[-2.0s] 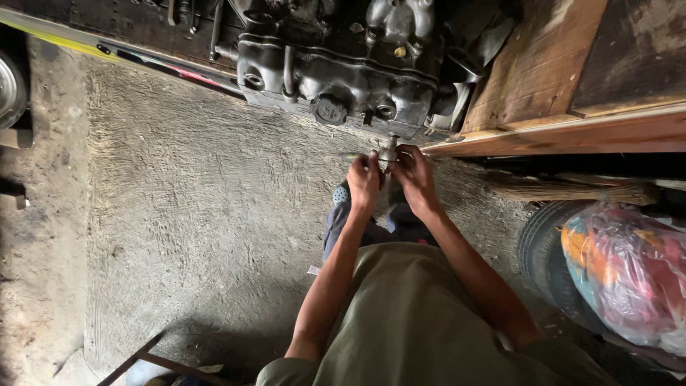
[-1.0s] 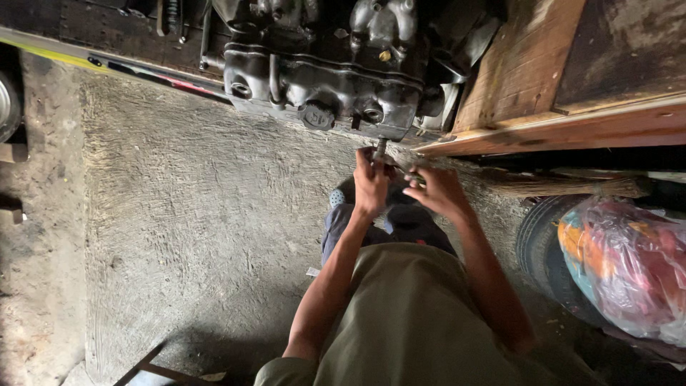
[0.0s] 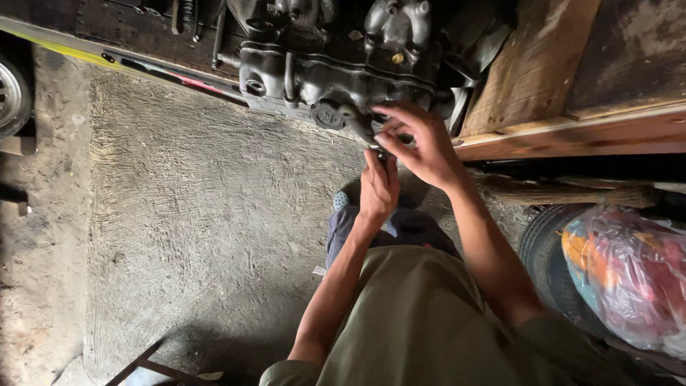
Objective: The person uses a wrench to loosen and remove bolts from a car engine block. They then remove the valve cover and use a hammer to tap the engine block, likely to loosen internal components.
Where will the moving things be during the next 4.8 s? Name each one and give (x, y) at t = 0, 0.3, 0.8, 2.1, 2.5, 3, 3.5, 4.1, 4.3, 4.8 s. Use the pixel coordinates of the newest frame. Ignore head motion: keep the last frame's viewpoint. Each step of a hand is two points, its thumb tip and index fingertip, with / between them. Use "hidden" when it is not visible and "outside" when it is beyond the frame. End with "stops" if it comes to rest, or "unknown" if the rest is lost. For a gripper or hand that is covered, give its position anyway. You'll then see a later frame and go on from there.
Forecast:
ratchet wrench with green and black handle: (364, 133) (346, 149) (350, 153) (419, 176) (428, 152) (346, 146) (351, 152) (368, 158) (379, 161) (399, 165)
left hand: (392, 159)/(374, 146) (380, 154)/(382, 162) (376, 155)/(378, 168) (392, 156)/(396, 163) (394, 159)/(380, 151) (392, 154)/(392, 154) (380, 167)/(378, 152) (373, 156)/(373, 155) (376, 155)/(370, 160) (399, 166)/(396, 157)
right hand: (381, 137)/(378, 112) (416, 150)/(410, 138) (390, 173)/(386, 161) (430, 199)/(429, 175) (446, 160)/(445, 145) (402, 157)/(398, 134) (396, 171)/(391, 152) (387, 167)/(384, 143) (389, 165)/(380, 149) (403, 172)/(407, 158)

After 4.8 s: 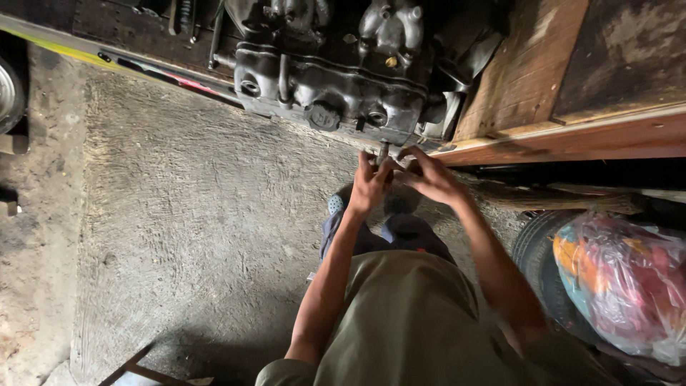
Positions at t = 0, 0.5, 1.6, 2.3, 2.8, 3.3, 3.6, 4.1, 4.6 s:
ratchet wrench with green and black handle: (394, 168) (410, 155) (353, 166) (376, 176) (387, 186) (385, 184) (380, 185) (370, 185) (386, 173)
left hand: (394, 170)/(391, 161) (369, 158)/(384, 163) (363, 157)/(379, 173) (369, 173)/(367, 170) (361, 184)/(365, 176) (352, 192)/(357, 188) (341, 193)/(344, 189) (333, 197)/(336, 193) (330, 198)/(333, 195)
right hand: (398, 175)/(402, 162) (415, 165)/(412, 148) (397, 180)/(389, 171) (375, 185)/(374, 169) (383, 187)/(390, 175) (380, 179)/(378, 174) (381, 177)/(375, 175) (378, 178)/(372, 171) (373, 171)/(383, 165)

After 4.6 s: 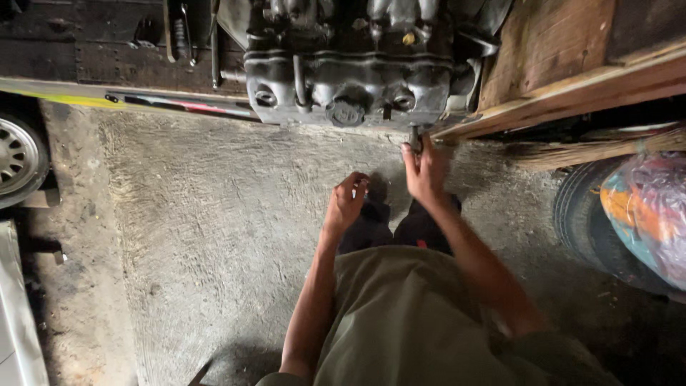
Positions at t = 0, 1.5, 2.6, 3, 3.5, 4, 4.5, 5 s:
ratchet wrench with green and black handle: (417, 147) (429, 170) (405, 158) (399, 160) (460, 146) (409, 159) (394, 162) (394, 163)
left hand: (363, 181)/(365, 178) (410, 142)/(406, 132) (362, 160)/(369, 148) (349, 183)/(356, 175) stops
right hand: (403, 146)/(411, 139) (429, 164)/(423, 166) (408, 149)/(404, 149) (418, 153)/(407, 149) (403, 156)/(420, 141) (411, 153)/(406, 159) (422, 151)/(407, 148) (419, 152)/(405, 150)

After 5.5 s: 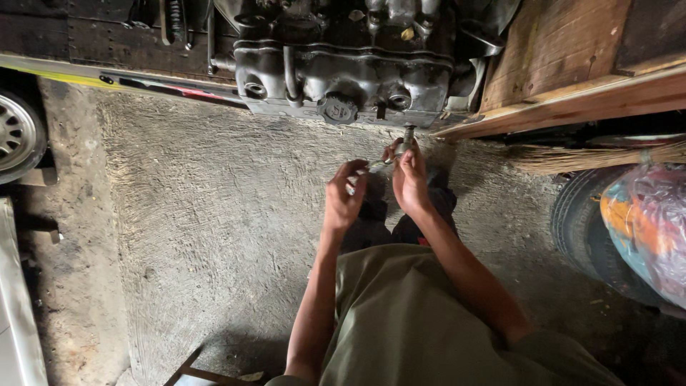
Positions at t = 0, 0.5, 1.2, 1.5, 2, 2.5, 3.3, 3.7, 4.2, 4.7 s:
ratchet wrench with green and black handle: (384, 161) (403, 152) (407, 157) (409, 165) (454, 145) (369, 123) (370, 150) (395, 160) (440, 147) (365, 118)
left hand: (360, 177)/(364, 163) (406, 156)/(399, 138) (398, 153)/(400, 141) (401, 152)/(402, 143) (403, 151)/(404, 131) (403, 147)/(403, 141) (379, 143)/(401, 144) (388, 140)/(399, 160) (391, 139)/(410, 148) (390, 145)/(387, 139)
right hand: (408, 154)/(402, 153) (409, 145)/(403, 143) (419, 161)/(414, 162) (421, 167)/(410, 178) (489, 136)/(495, 130) (424, 130)/(423, 104) (384, 169)/(380, 171) (399, 161)/(399, 153) (466, 163)/(466, 144) (379, 126)/(378, 113)

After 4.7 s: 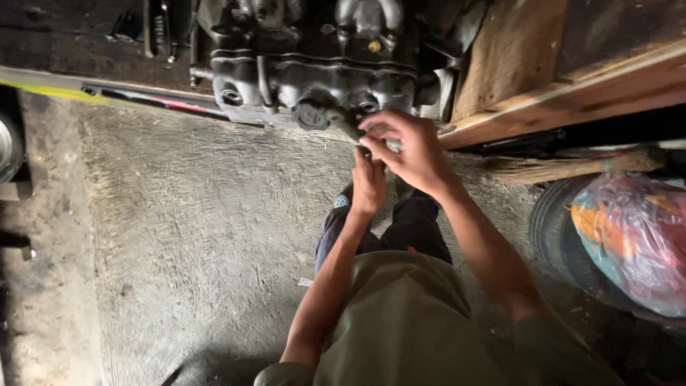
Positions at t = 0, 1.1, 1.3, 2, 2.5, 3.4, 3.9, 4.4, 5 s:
ratchet wrench with green and black handle: (353, 130) (343, 139) (347, 137) (392, 142) (416, 144) (355, 111) (350, 130) (346, 131) (377, 136)
left hand: (377, 156)/(374, 150) (357, 132)/(374, 154) (365, 135)/(372, 151) (396, 147)/(389, 137) (394, 138)/(391, 136) (390, 129)/(380, 134) (379, 132)/(386, 144) (373, 140)/(374, 137) (384, 141)/(375, 130)
right hand: (365, 137)/(365, 124) (391, 148)/(381, 134) (390, 148)/(382, 141) (403, 134)/(395, 134) (425, 145)/(429, 158) (401, 115)/(384, 99) (424, 142)/(413, 138) (389, 139)/(381, 133) (388, 137)/(385, 134)

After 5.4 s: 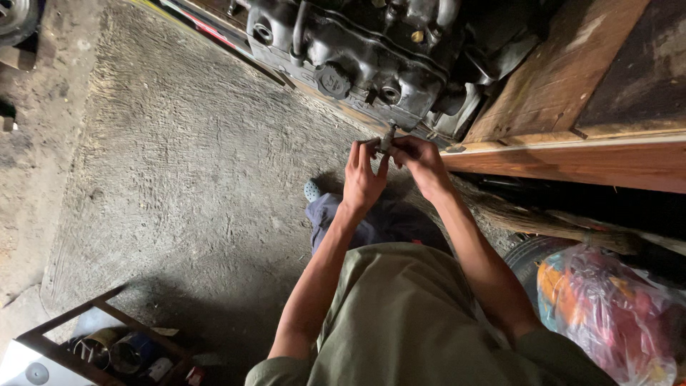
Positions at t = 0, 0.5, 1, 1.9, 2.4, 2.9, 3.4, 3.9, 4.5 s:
ratchet wrench with green and black handle: (378, 146) (382, 150) (423, 159) (343, 136) (344, 130) (349, 143) (407, 170) (419, 143) (346, 122)
left hand: (385, 157)/(377, 141) (385, 155)/(378, 142) (380, 147)/(371, 141) (363, 137)/(378, 147) (365, 138)/(366, 150) (369, 161)/(371, 137) (381, 152)/(378, 148) (380, 146)/(371, 139) (375, 139)/(382, 142)
right hand: (389, 152)/(388, 148) (414, 160)/(405, 155) (453, 178)/(445, 160) (422, 138)/(412, 129) (373, 156)/(373, 142) (377, 154)/(378, 143) (426, 164)/(422, 158) (441, 152)/(439, 134) (423, 116)/(414, 106)

